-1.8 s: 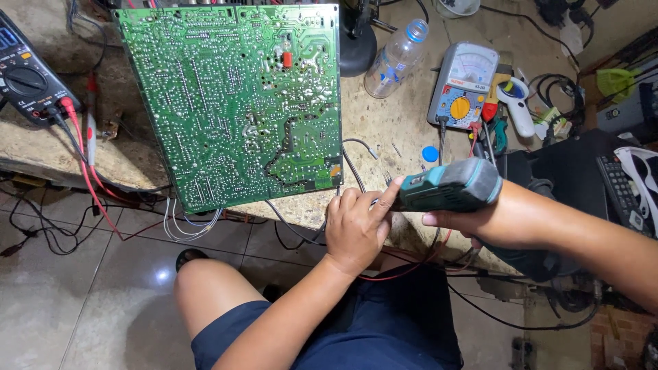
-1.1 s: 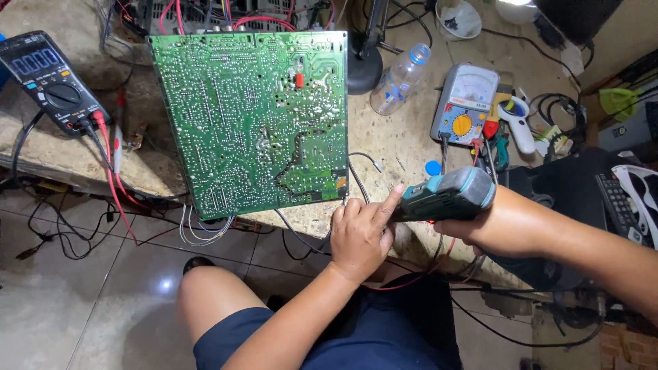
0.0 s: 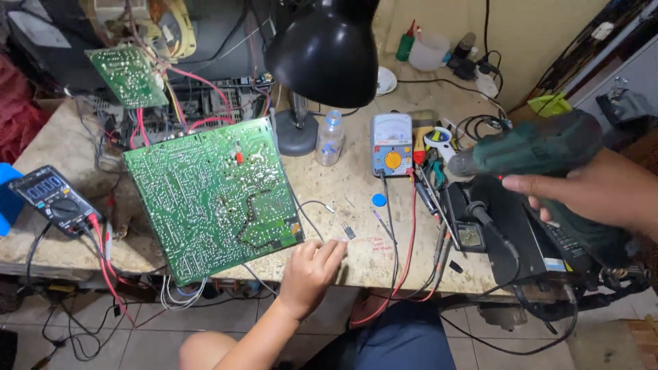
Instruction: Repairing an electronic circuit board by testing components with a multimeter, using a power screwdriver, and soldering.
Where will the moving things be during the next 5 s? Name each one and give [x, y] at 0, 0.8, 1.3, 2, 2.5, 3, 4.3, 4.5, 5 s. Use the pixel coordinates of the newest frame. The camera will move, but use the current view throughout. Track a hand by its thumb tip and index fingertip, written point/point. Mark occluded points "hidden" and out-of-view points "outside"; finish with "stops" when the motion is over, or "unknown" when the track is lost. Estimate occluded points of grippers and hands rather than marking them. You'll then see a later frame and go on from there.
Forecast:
teal cordless drill: [540, 152] [511, 201] [497, 272] [403, 281] [441, 246] [454, 57] [430, 94] stops
left hand: [335, 255]/[343, 243] [345, 259]/[343, 250] [348, 258]/[337, 250] [361, 257]/[332, 241] [364, 256]/[335, 238] [355, 252]/[331, 229] [352, 254]/[328, 225] stops
right hand: [508, 181]/[497, 169] [483, 225]/[495, 244] [478, 295]/[477, 287] [444, 294]/[416, 243] [479, 269]/[451, 200] [462, 88]/[475, 29] [385, 222]/[377, 214] [393, 271]/[391, 262] [412, 256]/[415, 252]

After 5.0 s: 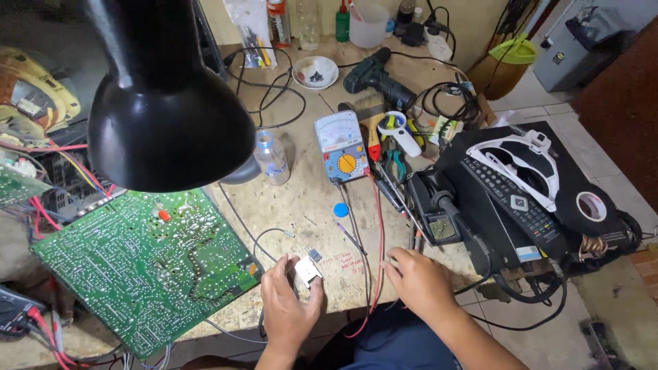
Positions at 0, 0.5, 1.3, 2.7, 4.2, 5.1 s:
long screwdriver with black and red handle: [387, 182] [387, 182] [376, 174] [381, 129] [364, 134] [382, 166]
left hand: [316, 281]/[286, 256] [313, 286]/[289, 258] [309, 286]/[287, 257] [312, 287]/[285, 260] [314, 283]/[294, 267] [301, 270]/[300, 265]
right hand: [386, 265]/[390, 258] [385, 265]/[388, 262] [390, 203]/[389, 187] [330, 196]/[328, 193] [316, 196]/[314, 192] [317, 242]/[314, 233]

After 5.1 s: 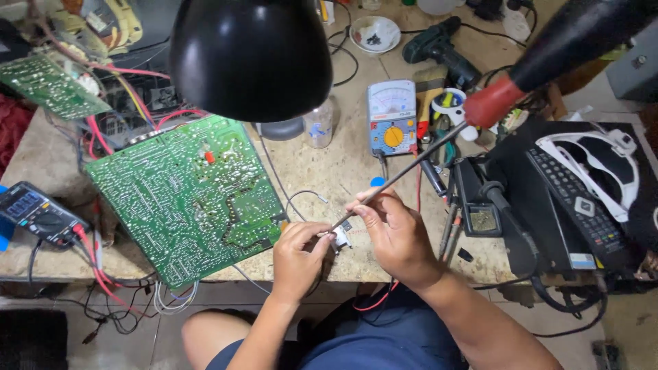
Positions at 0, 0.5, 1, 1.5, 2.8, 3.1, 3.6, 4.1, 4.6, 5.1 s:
long screwdriver with black and red handle: [447, 137] [410, 153] [418, 162] outside [583, 264] [416, 161] [363, 159] [362, 162] [359, 163] [365, 163]
left hand: [332, 233]/[332, 228] [340, 241]/[338, 229] [350, 241]/[352, 228] [431, 227]/[437, 215] [405, 251]/[409, 236] [347, 239]/[352, 225] [333, 234]/[335, 228] stops
right hand: [359, 206]/[356, 197] [361, 214]/[358, 206] [379, 218]/[376, 207] [541, 264]/[523, 251] [454, 261]/[448, 247] [370, 217]/[370, 204] [343, 213]/[342, 199] [341, 214]/[340, 200] [341, 215]/[340, 202] [343, 217]/[346, 209]

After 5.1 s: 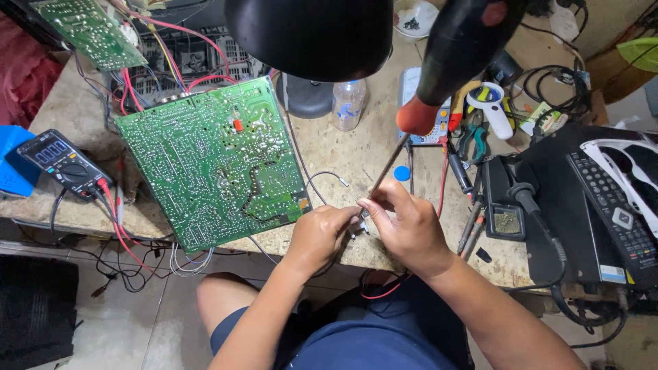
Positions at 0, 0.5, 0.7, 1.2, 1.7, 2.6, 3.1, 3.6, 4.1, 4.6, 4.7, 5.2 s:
long screwdriver with black and red handle: [398, 151] [434, 156] [453, 179] [610, 341] [539, 301] [520, 297] [538, 297] [548, 304] [560, 313] [563, 321] stops
left hand: [354, 219]/[357, 215] [362, 225]/[365, 206] [367, 222]/[374, 203] [380, 205]/[381, 193] [432, 175]/[423, 146] [459, 176]/[464, 165] [472, 212]/[466, 207] [472, 228]/[464, 220] [470, 204]/[464, 203] [464, 208]/[460, 210] [464, 210]/[462, 209] [477, 205]/[470, 205]
right hand: [368, 204]/[373, 196] [385, 203]/[391, 193] [404, 211]/[410, 202] [487, 279]/[497, 263] [501, 299]/[519, 278] [497, 297]/[504, 277] [506, 286]/[525, 275] [513, 289]/[528, 279] [518, 290]/[533, 286] [522, 297]/[541, 294] [523, 296]/[540, 294] [532, 297]/[549, 297]

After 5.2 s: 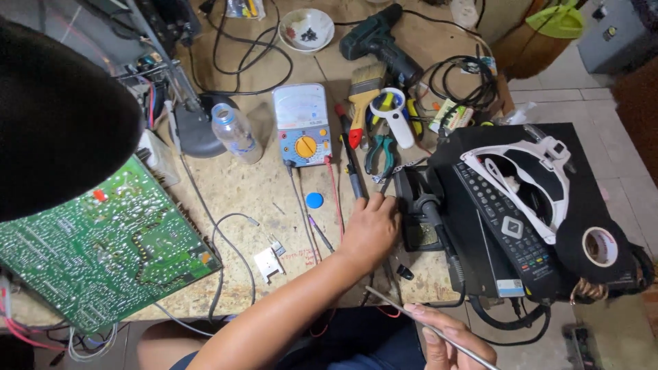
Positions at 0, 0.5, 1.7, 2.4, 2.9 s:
long screwdriver with black and red handle: [463, 349] [468, 349] [473, 346] [518, 368] outside
left hand: [397, 218]/[393, 217] [399, 222]/[395, 225] [387, 224]/[393, 205] [362, 229]/[364, 228] [356, 258]/[354, 260]
right hand: [433, 328]/[448, 326] [434, 327]/[450, 324] [442, 329]/[460, 320] [452, 316]/[461, 311] [427, 338]/[454, 345]

